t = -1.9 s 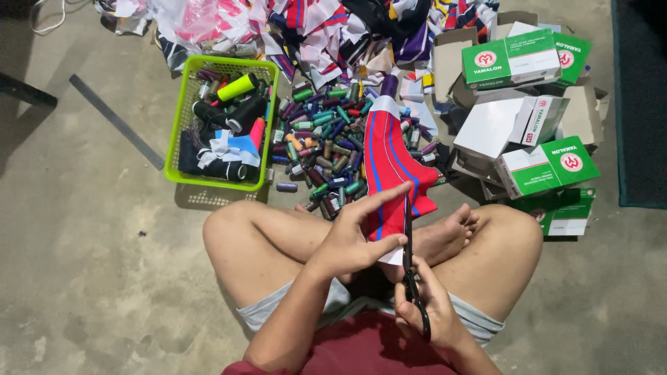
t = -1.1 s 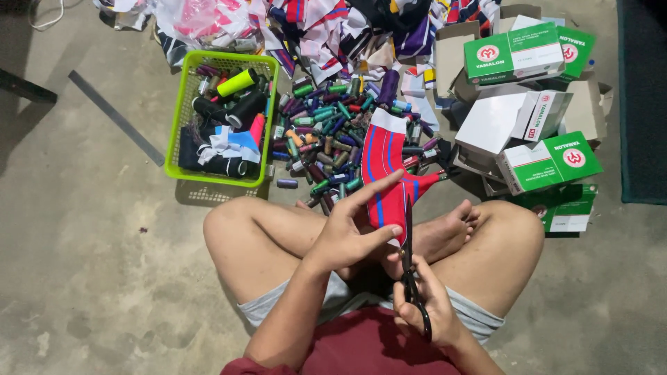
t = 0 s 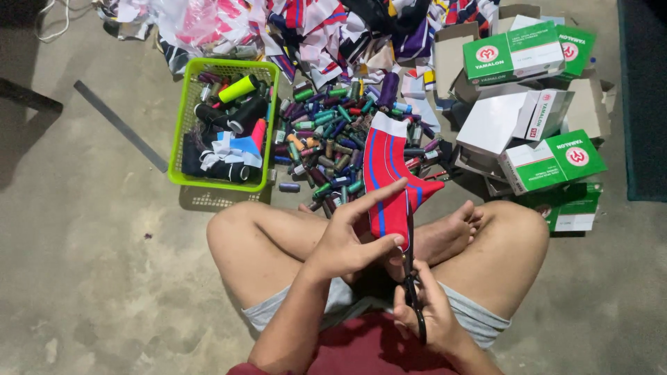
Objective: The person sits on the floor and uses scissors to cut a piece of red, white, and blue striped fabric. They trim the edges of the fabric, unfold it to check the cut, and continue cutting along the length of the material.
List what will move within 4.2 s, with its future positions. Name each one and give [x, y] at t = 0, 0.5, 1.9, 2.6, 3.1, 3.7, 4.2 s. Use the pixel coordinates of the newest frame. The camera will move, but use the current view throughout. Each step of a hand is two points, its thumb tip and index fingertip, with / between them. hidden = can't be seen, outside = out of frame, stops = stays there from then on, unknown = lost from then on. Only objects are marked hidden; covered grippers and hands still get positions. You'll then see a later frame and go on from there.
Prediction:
red fabric strip with blue and white stripes: [390, 179] [391, 181] [383, 194] [398, 77] [352, 160] [353, 164] [356, 169]
black scissors: [410, 271] [409, 273] [411, 228] [522, 112] [405, 206] [413, 216] [429, 229]
left hand: [402, 236]/[403, 182] [401, 240]/[403, 186] [367, 233]/[375, 226] [390, 142]/[398, 114] [366, 221]/[372, 205] [370, 220]/[376, 201] [372, 229]/[380, 209]
right hand: [395, 310]/[395, 266] [391, 309]/[391, 268] [388, 246]/[403, 217] [428, 168]/[458, 144] [387, 222]/[401, 198] [394, 229]/[408, 205] [406, 238]/[425, 216]

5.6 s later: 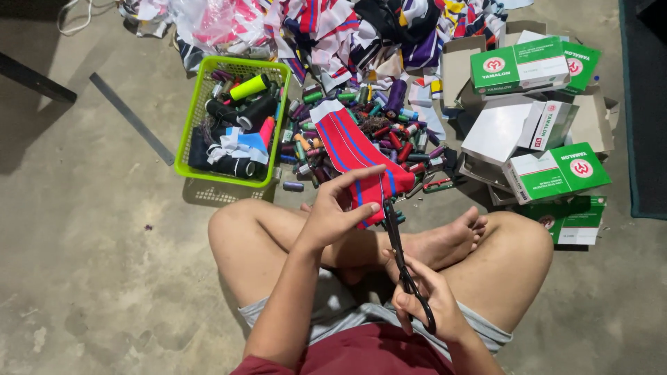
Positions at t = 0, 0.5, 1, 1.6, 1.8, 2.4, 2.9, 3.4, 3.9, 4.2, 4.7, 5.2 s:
red fabric strip with blue and white stripes: [361, 164] [365, 172] [378, 203] [383, 206] [383, 205] [384, 207] [376, 201] [372, 220] [356, 193] [430, 41] [399, 134] [405, 155]
black scissors: [400, 260] [401, 265] [407, 273] [407, 276] [406, 275] [405, 278] [406, 278] [438, 240] [411, 198] [509, 29] [427, 160] [432, 197]
left hand: [380, 205]/[383, 170] [389, 226]/[389, 172] [399, 245]/[394, 174] [401, 251]/[397, 179] [400, 251]/[397, 179] [400, 253]/[400, 186] [393, 243]/[390, 178] [381, 286]/[401, 244] [367, 201]/[376, 192] [426, 30]/outside [379, 170]/[382, 137] [382, 206]/[388, 195]
right hand: [396, 295]/[386, 250] [392, 296]/[389, 250] [395, 312]/[397, 264] [387, 312]/[390, 275] [387, 311]/[391, 276] [385, 309]/[389, 275] [393, 319]/[393, 279] [418, 266]/[431, 226] [397, 204]/[397, 192] [460, 45]/[482, 43] [401, 172]/[416, 153] [411, 206]/[425, 192]

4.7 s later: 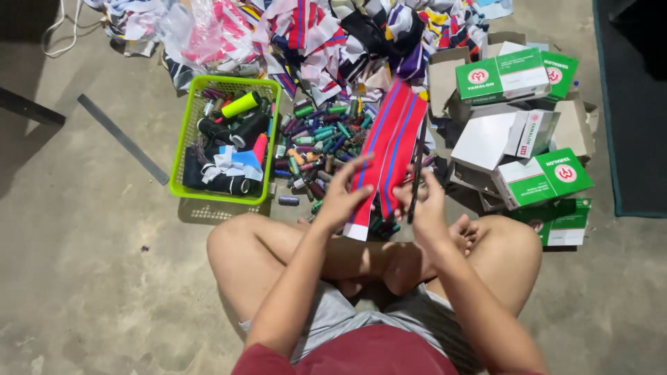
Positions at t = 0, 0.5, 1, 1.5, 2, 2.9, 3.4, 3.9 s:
red fabric strip with blue and white stripes: [389, 151] [396, 167] [397, 169] [393, 287] [405, 133] [340, 166] [345, 168] [352, 178]
black scissors: [417, 175] [424, 208] [432, 211] [474, 253] [513, 93] [404, 200] [410, 206] [433, 196]
left hand: [372, 187]/[373, 154] [376, 218]/[381, 207] [382, 213]/[391, 194] [388, 300]/[409, 277] [398, 124]/[401, 96] [365, 220]/[372, 210] [361, 215]/[365, 202] [369, 206]/[372, 194]
right hand: [392, 188]/[406, 168] [404, 217]/[417, 202] [411, 214]/[424, 195] [441, 286]/[458, 226] [451, 112]/[491, 85] [387, 208]/[397, 198] [391, 218]/[403, 201] [406, 216]/[422, 187]

